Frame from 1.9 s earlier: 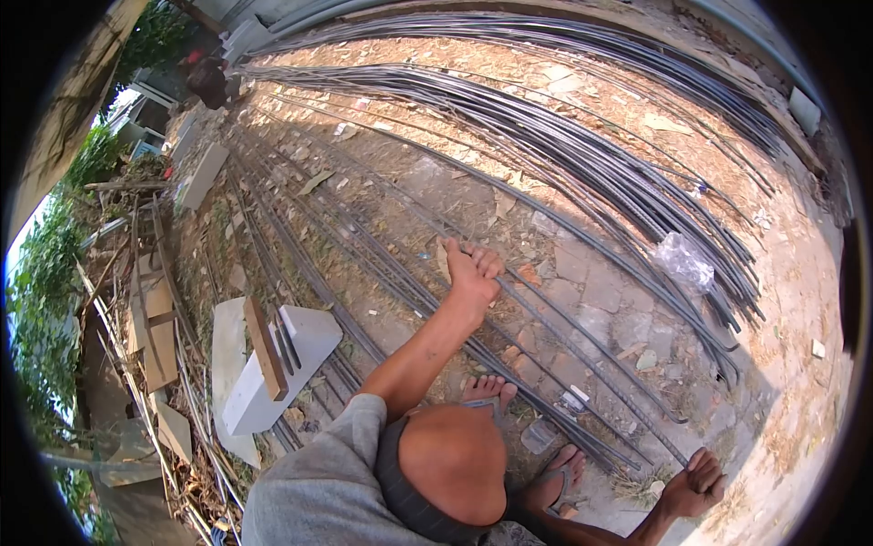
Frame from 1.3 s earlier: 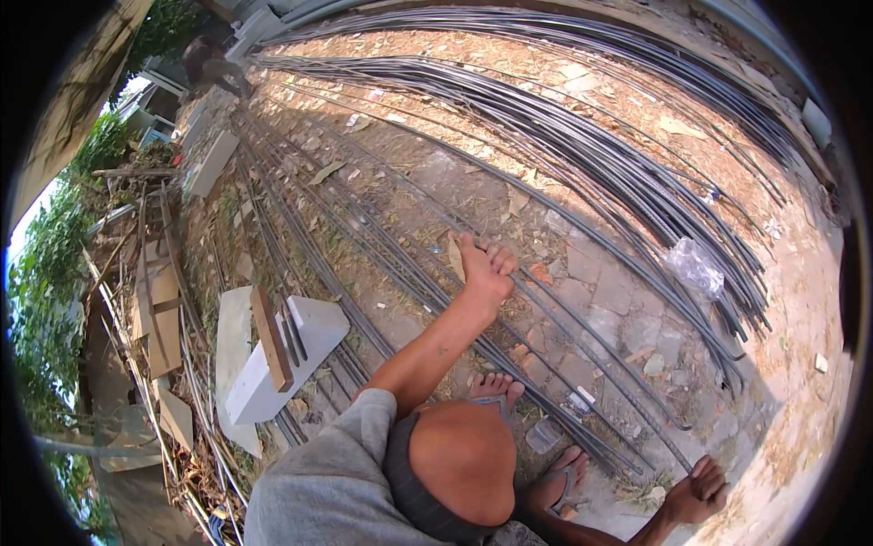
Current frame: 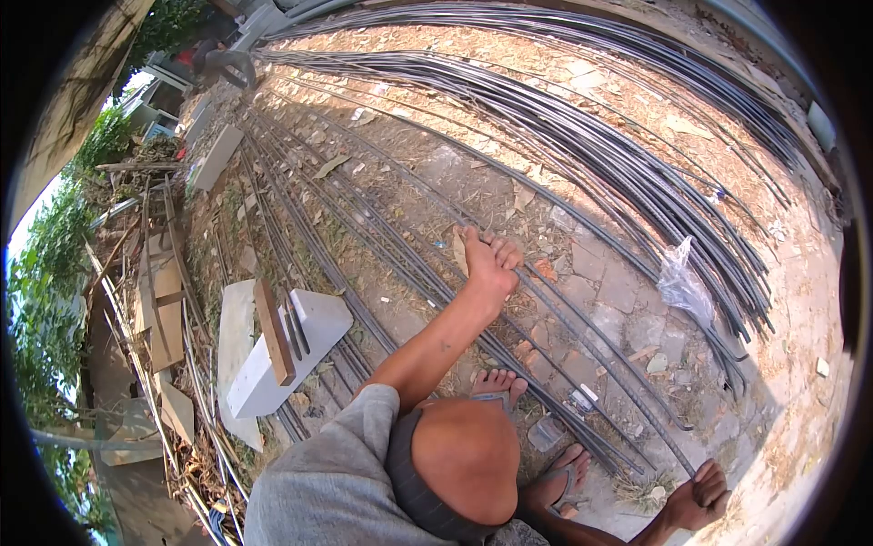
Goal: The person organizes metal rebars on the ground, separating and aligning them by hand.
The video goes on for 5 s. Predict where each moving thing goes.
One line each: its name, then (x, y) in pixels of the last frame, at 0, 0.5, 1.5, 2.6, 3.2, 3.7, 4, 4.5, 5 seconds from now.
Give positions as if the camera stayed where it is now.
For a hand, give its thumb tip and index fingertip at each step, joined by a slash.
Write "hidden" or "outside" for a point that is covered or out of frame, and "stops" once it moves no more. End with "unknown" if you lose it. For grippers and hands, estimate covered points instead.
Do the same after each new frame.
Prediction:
long ribbed steel rebar: (525, 281) (525, 281) (525, 280) (542, 255) (601, 238) (649, 232) (631, 253) hidden hidden
clear plastic bag: (683, 284) (683, 284) (683, 284) (683, 284) (683, 284) (683, 284) (683, 284) (747, 255) hidden
left hand: (466, 228)/(488, 241) (467, 228)/(488, 241) (465, 227)/(485, 242) (483, 195)/(508, 208) (548, 186)/(565, 197) (522, 236)/(531, 246) (547, 243)/(551, 252) (554, 280)/(555, 288) (545, 294)/(545, 300)
right hand: (732, 490)/(703, 507) (732, 492)/(702, 509) (730, 497)/(702, 513) (724, 461)/(702, 481) (778, 352)/(766, 379) (784, 331)/(776, 347) (770, 341)/(769, 348) (721, 276)/(731, 274) (720, 408)/(706, 410)

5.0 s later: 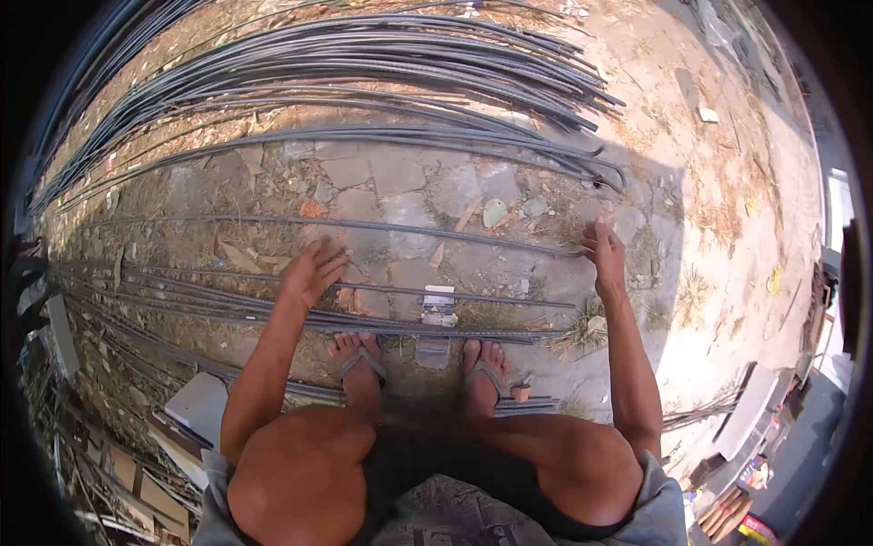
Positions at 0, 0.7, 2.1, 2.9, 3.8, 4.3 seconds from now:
long ribbed steel rebar with hooked end: (371, 225) (314, 244) (336, 291) (400, 294) (386, 290) (391, 293)
left hand: (319, 239)/(330, 239) (262, 232)/(292, 219) (263, 276)/(292, 278) (258, 268)/(286, 268) (260, 257)/(286, 261) (258, 264)/(281, 255)
right hand: (602, 220)/(588, 226) (609, 274)/(602, 296) (561, 319)/(579, 342) (573, 311)/(567, 343) (649, 315)/(624, 343) (650, 321)/(629, 349)

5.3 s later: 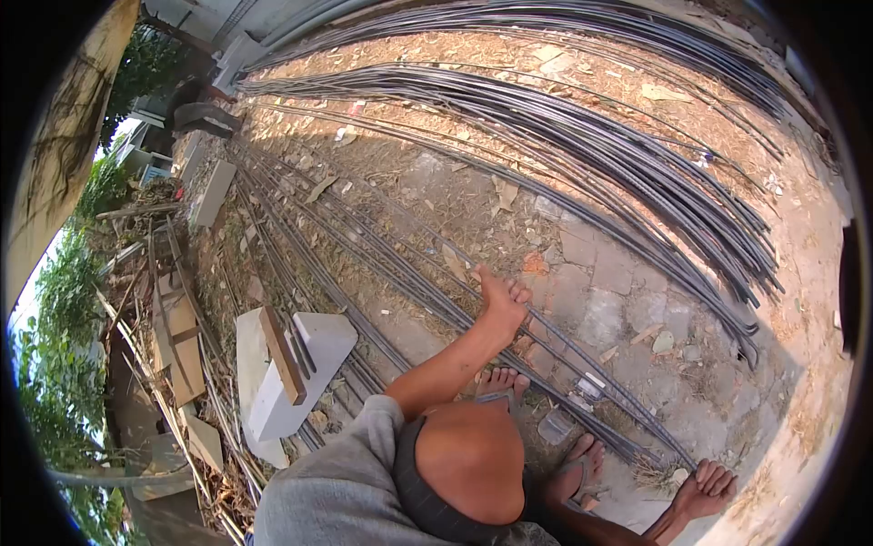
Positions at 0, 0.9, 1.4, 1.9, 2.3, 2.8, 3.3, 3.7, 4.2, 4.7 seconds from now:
long ribbed steel rebar with hooked end: (537, 315) (624, 376) (627, 381) (616, 375) (611, 373) (611, 373) (607, 369) (544, 316) (533, 307) (532, 306)
left hand: (477, 264)/(499, 283) (469, 248)/(491, 271) (465, 249)/(488, 268) (469, 256)/(494, 273) (466, 257)/(494, 269) (466, 257)/(496, 272) (467, 258)/(492, 274) (472, 259)/(494, 278) (469, 252)/(493, 272) (466, 251)/(489, 272)
right hand: (740, 473)/(716, 495) (752, 488)/(748, 471) (753, 487)/(757, 454) (750, 477)/(731, 487) (749, 476)/(721, 499) (750, 475)/(722, 498) (749, 474)/(723, 498) (747, 481)/(722, 501) (749, 494)/(726, 513) (748, 503)/(727, 519)

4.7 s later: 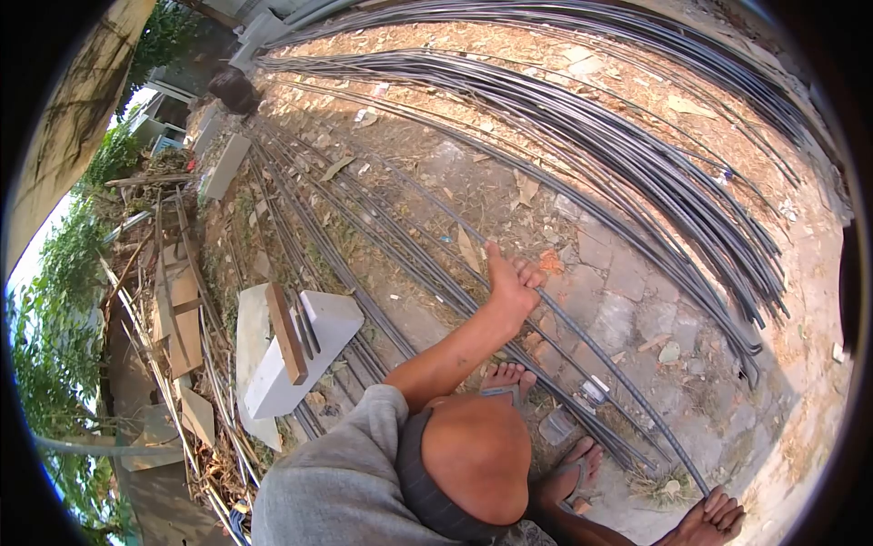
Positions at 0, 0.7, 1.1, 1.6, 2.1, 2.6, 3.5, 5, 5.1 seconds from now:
long ribbed steel rebar with hooked end: (552, 303) (555, 304) (555, 301) (551, 298) (671, 420) (664, 409) (625, 365) (527, 280) (527, 279)
left hand: (487, 242)/(509, 265) (488, 241)/(509, 264) (486, 239)/(507, 263) (488, 236)/(513, 254) (588, 345)/(594, 334) (585, 342)/(594, 337) (584, 346)/(594, 338) (589, 354)/(582, 339) (589, 355)/(582, 338)
right hand: (740, 519)/(718, 533) (746, 510)/(720, 530) (742, 532)/(723, 537) (746, 525)/(724, 535) (755, 519)/(730, 527) (757, 506)/(730, 519) (757, 510)/(731, 523) (758, 524)/(733, 532) (758, 524)/(733, 532)

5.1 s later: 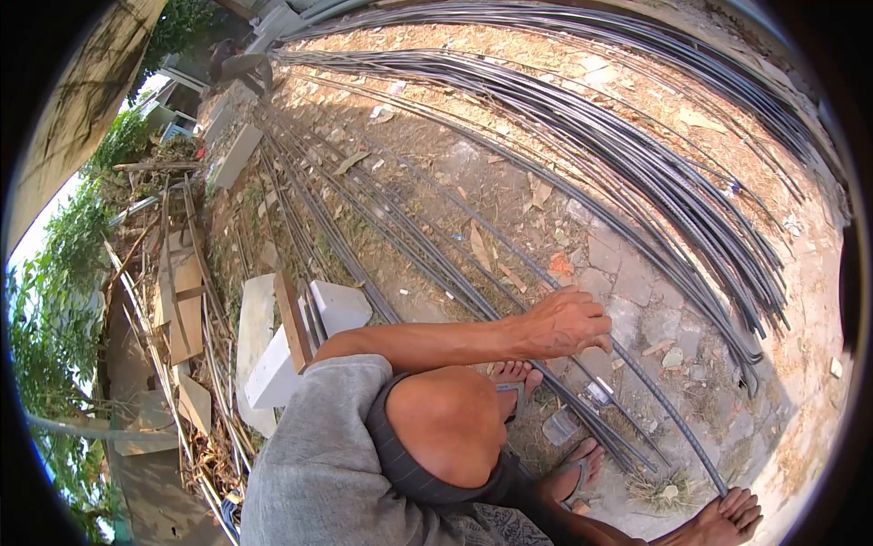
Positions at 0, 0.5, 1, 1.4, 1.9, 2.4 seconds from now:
long ribbed steel rebar with hooked end: (543, 276) (542, 275) (540, 278) (527, 280) (532, 252) (638, 262)
left hand: (601, 351)/(594, 335) (601, 351)/(593, 333) (600, 352)/(595, 332) (465, 210)/(467, 221) (494, 186)/(490, 203) (535, 168)/(531, 181)
right hand: (758, 523)/(733, 531) (758, 522)/(734, 529) (758, 484)/(733, 506) (743, 490)/(733, 492) (735, 476)/(736, 468) (796, 401)/(784, 409)

